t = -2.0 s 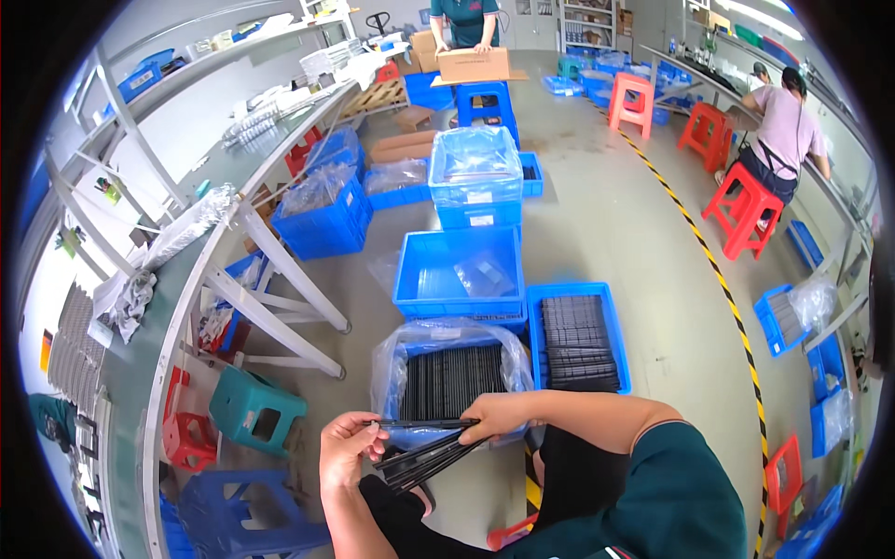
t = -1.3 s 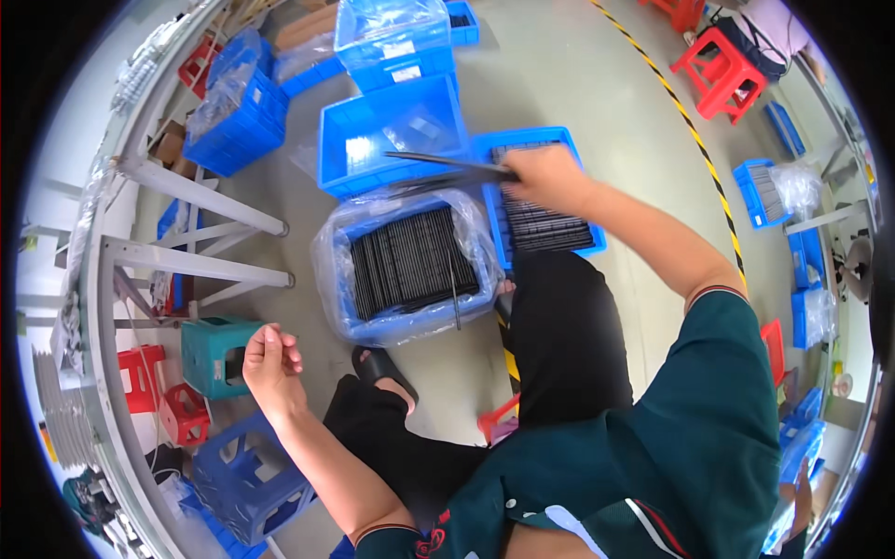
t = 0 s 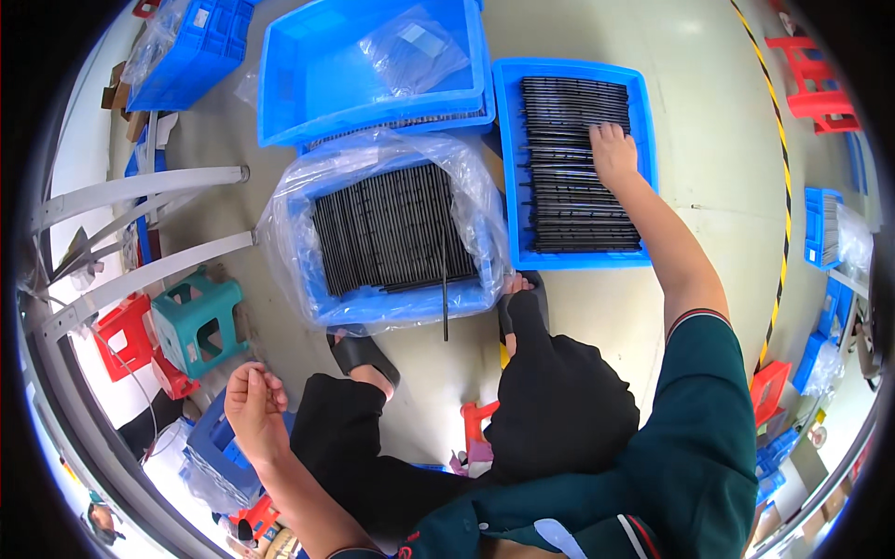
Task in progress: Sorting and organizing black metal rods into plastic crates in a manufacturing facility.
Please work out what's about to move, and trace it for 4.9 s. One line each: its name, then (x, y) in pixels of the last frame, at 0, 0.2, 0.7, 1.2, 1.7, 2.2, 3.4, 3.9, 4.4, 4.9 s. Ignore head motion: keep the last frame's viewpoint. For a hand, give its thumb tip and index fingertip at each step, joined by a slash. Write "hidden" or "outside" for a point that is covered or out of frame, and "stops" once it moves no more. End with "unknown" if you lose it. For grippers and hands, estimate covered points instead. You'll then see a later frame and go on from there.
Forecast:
bunch of black metal rods: hidden hidden hidden hidden hidden hidden hidden (405, 221) (445, 177) (451, 181)
left hand: (251, 372)/(257, 367) (254, 378)/(260, 374) (266, 399)/(270, 394) (269, 424)/(272, 413) (250, 454)/(254, 440) (246, 461)/(249, 448) (246, 475)/(257, 455) (247, 463)/(255, 449) (250, 460)/(255, 449) (238, 463)/(245, 448)
right hand: (602, 145)/(602, 132) (557, 149)/(551, 140) (530, 172)/(532, 149) (463, 175)/(444, 169) (459, 265)/(460, 261) (421, 239)/(430, 231) (434, 221)/(419, 227) (399, 233)/(399, 227) (447, 207)/(447, 199) (472, 180)/(473, 171)

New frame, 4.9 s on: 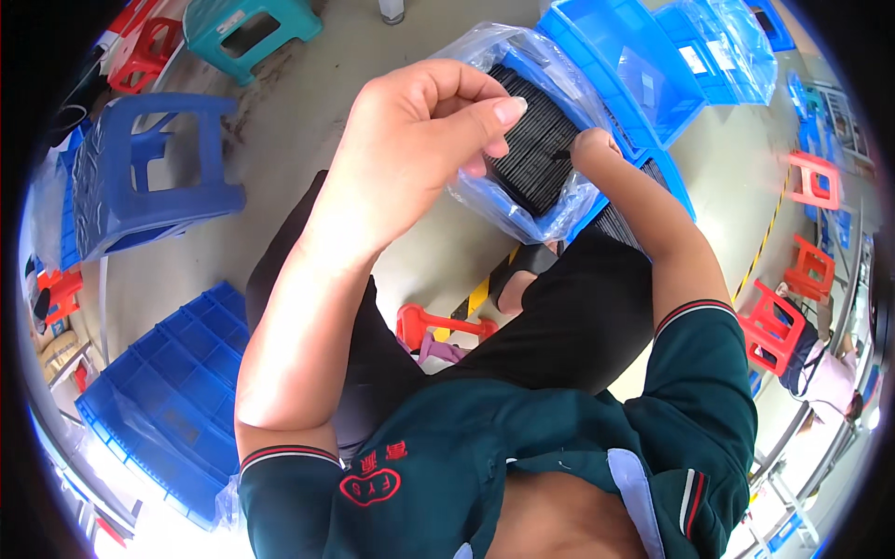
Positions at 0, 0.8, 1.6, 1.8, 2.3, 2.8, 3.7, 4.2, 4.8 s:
bunch of black metal rods: (576, 152) (627, 128) (618, 160) (617, 162) (594, 151) (595, 168) (563, 205) (543, 198) (554, 209)
left hand: (515, 104)/(510, 106) (496, 48)/(503, 52) (502, 96)/(499, 92) (511, 114)/(512, 109) (477, 94)/(476, 80) (507, 133)/(506, 119) (484, 126)/(481, 118) (458, 101)/(456, 83) (484, 139)/(487, 116)
right hand: (591, 166)/(593, 163) (635, 185)/(623, 203) (627, 215)/(639, 225) (625, 216)/(638, 226) (617, 209)/(630, 223) (609, 214)/(629, 221) (592, 238)/(599, 262) (590, 239)/(595, 262) (582, 239)/(587, 261)

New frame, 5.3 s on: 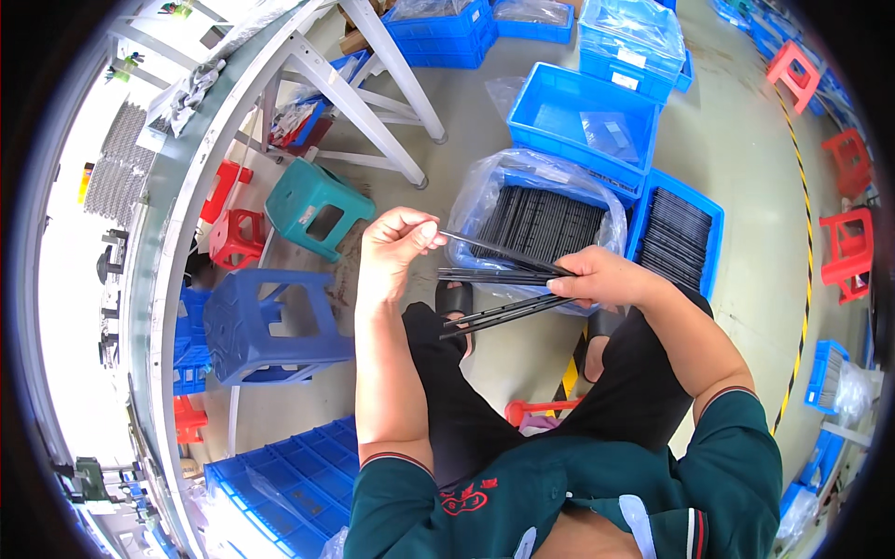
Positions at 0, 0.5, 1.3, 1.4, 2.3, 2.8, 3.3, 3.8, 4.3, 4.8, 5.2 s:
bunch of black metal rods: (512, 278) (523, 285) (689, 253) (678, 262) (665, 267) hidden hidden hidden hidden hidden hidden
bunch of black metal rods: hidden hidden hidden hidden hidden hidden hidden hidden hidden (571, 240) (600, 210)
small silver metal tool: hidden hidden hidden hidden hidden hidden (426, 239) (408, 241) (418, 241) hidden hidden
left hand: (432, 226)/(431, 221) (462, 238)/(459, 232) (439, 212)/(439, 209) (443, 215)/(444, 213) (468, 219)/(465, 216) (468, 221)/(464, 219) (433, 234)/(425, 235) (414, 236)/(406, 240) (421, 236)/(415, 238) (425, 236)/(422, 235) (424, 232)/(424, 229)
right hand: (553, 286)/(575, 299) (562, 291)/(584, 302) (697, 273)/(710, 277) (692, 284)/(704, 285) (690, 276)/(689, 267) (577, 218)/(575, 214) (545, 244)/(527, 241) (534, 241)/(530, 238) (548, 244)/(547, 240) (565, 248)/(563, 249) (599, 234)/(596, 228)

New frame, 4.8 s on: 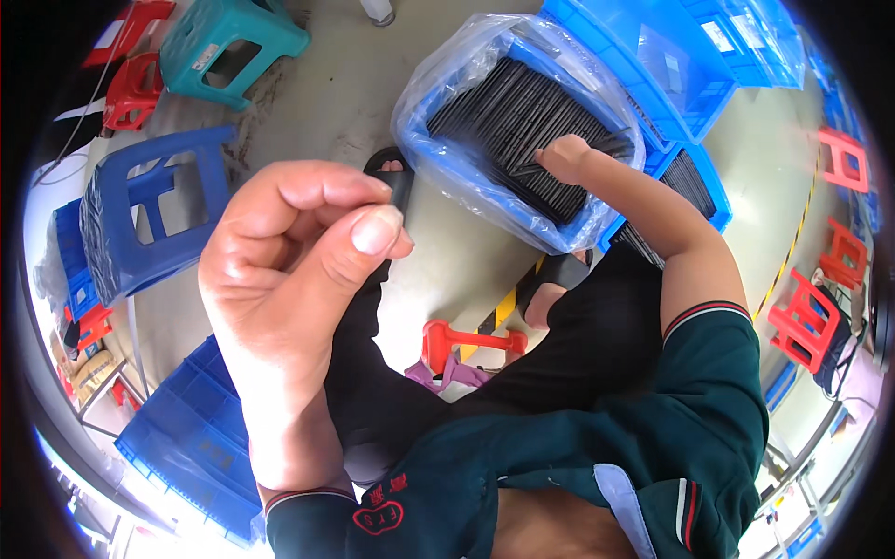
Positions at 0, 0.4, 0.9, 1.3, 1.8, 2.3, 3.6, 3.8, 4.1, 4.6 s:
bunch of black metal rods: (566, 157) (617, 140) (599, 148) (593, 151) (677, 138) (625, 200) (619, 205) (609, 206) (603, 231) (585, 207)
left hand: (378, 206)/(367, 179) (377, 202)/(376, 177) (417, 199)/(413, 174) (419, 131)/(420, 120) (420, 73)/(425, 78) (410, 127)/(423, 133) (442, 178)/(446, 163) (388, 140)/(403, 128) (419, 179)/(431, 163) (353, 153)/(363, 140)
right hand: (555, 163)/(551, 161) (602, 165)/(601, 155) (618, 163)/(620, 156) (606, 165)/(617, 165) (668, 219)/(664, 239) (641, 271)/(647, 258) (640, 272)/(649, 258) (641, 282)/(645, 280) (631, 294)/(633, 292) (627, 278)/(622, 278)

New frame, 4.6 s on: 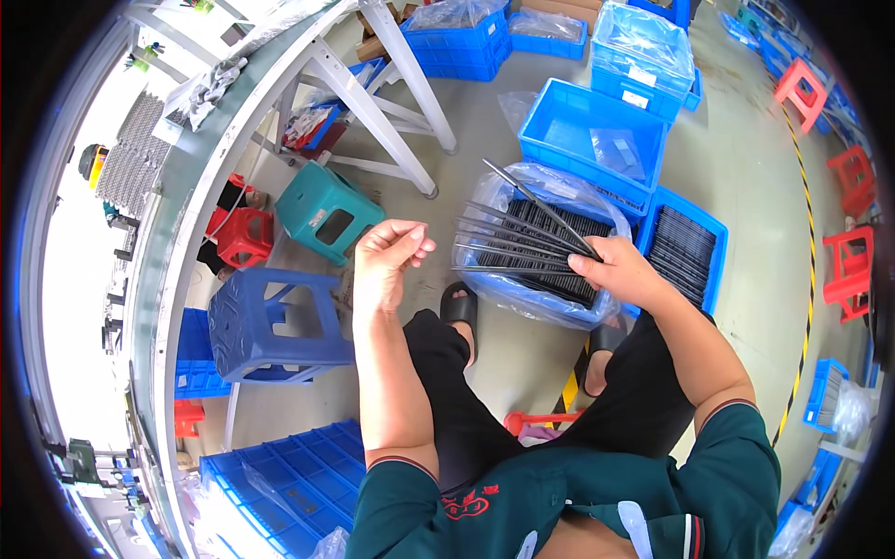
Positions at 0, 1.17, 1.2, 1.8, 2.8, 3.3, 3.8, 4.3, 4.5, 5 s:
bunch of black metal rods: (531, 239) (520, 255) (520, 255) (518, 264) (517, 292) (615, 239) (683, 282) (666, 281) (665, 281) hidden
left hand: (427, 231)/(429, 229) (456, 245)/(457, 239) (459, 245)/(459, 239) (448, 241)/(449, 235) (460, 249)/(459, 243) (455, 217)/(458, 217) (481, 230)/(481, 230) (484, 233)/(484, 233) (490, 231)/(489, 231) (496, 231)/(497, 231)
right hand: (569, 263)/(579, 272) (560, 268)/(584, 268) (559, 269)/(583, 268) (558, 278)/(580, 276) (556, 305)/(572, 295) (656, 262)/(665, 251) (702, 307)/(712, 303) (687, 295)/(695, 288) (686, 296)/(692, 286) (690, 263)/(688, 256)

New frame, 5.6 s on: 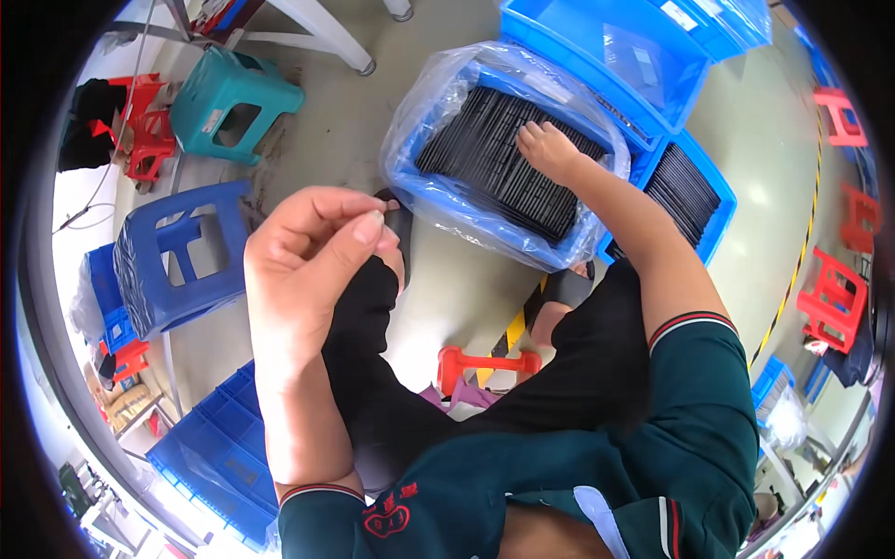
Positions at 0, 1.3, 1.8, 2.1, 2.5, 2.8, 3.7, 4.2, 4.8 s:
bunch of black metal rods: hidden hidden hidden (469, 145) (534, 151) (560, 136) (557, 164) (632, 160) (593, 157)
left hand: (373, 221)/(375, 207) (313, 257)/(309, 241) (319, 256)/(311, 235) (322, 254)/(318, 237) (350, 241)/(354, 227) (356, 230)/(362, 215) (385, 173)/(387, 162) (347, 120)/(360, 117) (347, 171)/(373, 161)
right hand: (532, 152)/(526, 141) (488, 131)/(478, 121) (477, 124)/(480, 122) (495, 133)/(496, 129) (558, 147)/(559, 144) (566, 135)/(572, 134) (575, 174)/(585, 164) (654, 249)/(642, 254) (610, 242)/(624, 245)

